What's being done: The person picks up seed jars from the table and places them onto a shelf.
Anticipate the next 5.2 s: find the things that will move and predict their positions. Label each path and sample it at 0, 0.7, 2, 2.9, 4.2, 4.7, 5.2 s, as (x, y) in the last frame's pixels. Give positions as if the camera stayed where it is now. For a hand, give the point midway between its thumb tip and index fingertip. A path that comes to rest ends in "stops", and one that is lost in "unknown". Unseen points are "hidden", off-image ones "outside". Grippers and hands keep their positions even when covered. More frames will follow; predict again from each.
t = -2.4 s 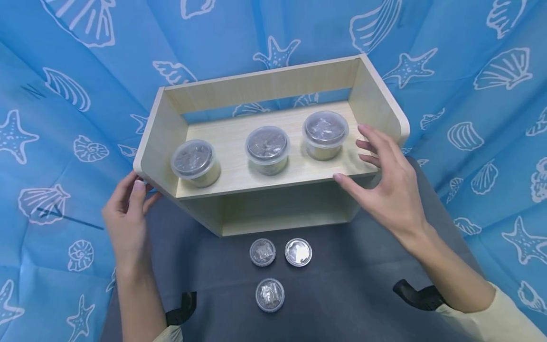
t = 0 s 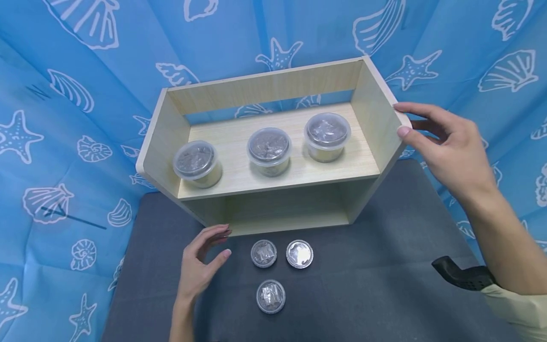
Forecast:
small clear seed jar with foil lid: (264, 254) (264, 254) (264, 254) (264, 253) (247, 232) (244, 226) (240, 222)
left hand: (233, 239) (248, 243) (268, 249) (272, 252) (252, 232) (248, 226) (244, 222)

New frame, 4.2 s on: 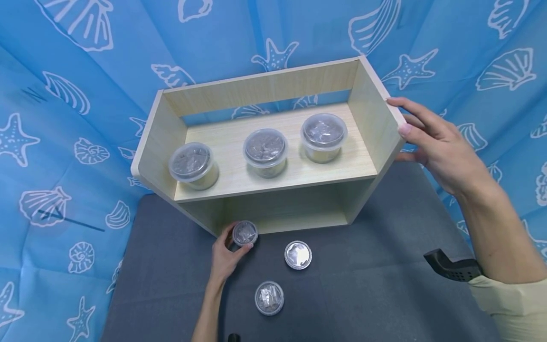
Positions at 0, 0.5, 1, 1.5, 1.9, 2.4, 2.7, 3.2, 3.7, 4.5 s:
small clear seed jar with foil lid: (244, 234) (242, 228) (238, 224) stops
left hand: (250, 234) (246, 228) (243, 224) (241, 222) (238, 228) (236, 241) (239, 248) (256, 262) (270, 283) (278, 296)

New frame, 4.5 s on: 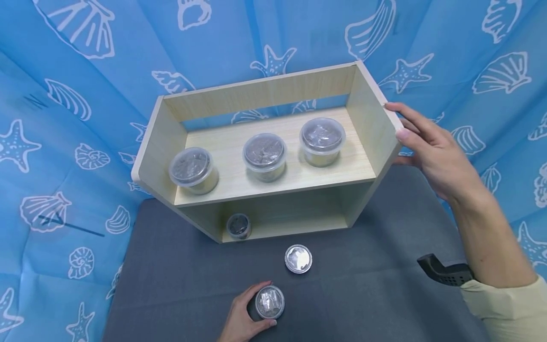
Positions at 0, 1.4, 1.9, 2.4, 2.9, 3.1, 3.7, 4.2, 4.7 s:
small clear seed jar with foil lid: (269, 302) (263, 262) (267, 251) (273, 238) (276, 228) (277, 225) stops
left hand: (278, 300) (269, 261) (273, 250) (277, 238) (282, 227) (283, 225) (284, 222) (283, 220) (280, 222)

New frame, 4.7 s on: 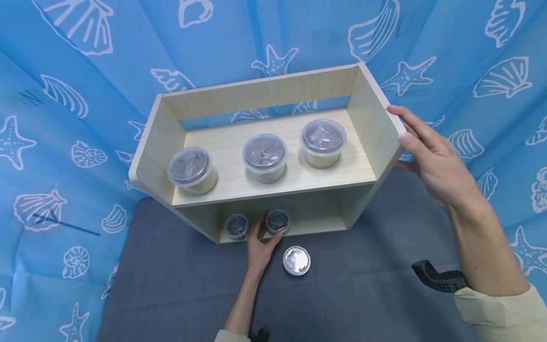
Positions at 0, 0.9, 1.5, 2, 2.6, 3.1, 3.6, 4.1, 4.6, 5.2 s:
small clear seed jar with foil lid: (297, 260) (297, 260) (297, 260) (297, 260) (300, 256) (308, 249) (317, 241) (320, 232) (322, 223) (325, 219)
left hand: (278, 223) (275, 245) (293, 260) (300, 261) (305, 256) (314, 249) (321, 240) (324, 231) (327, 223) (330, 218)

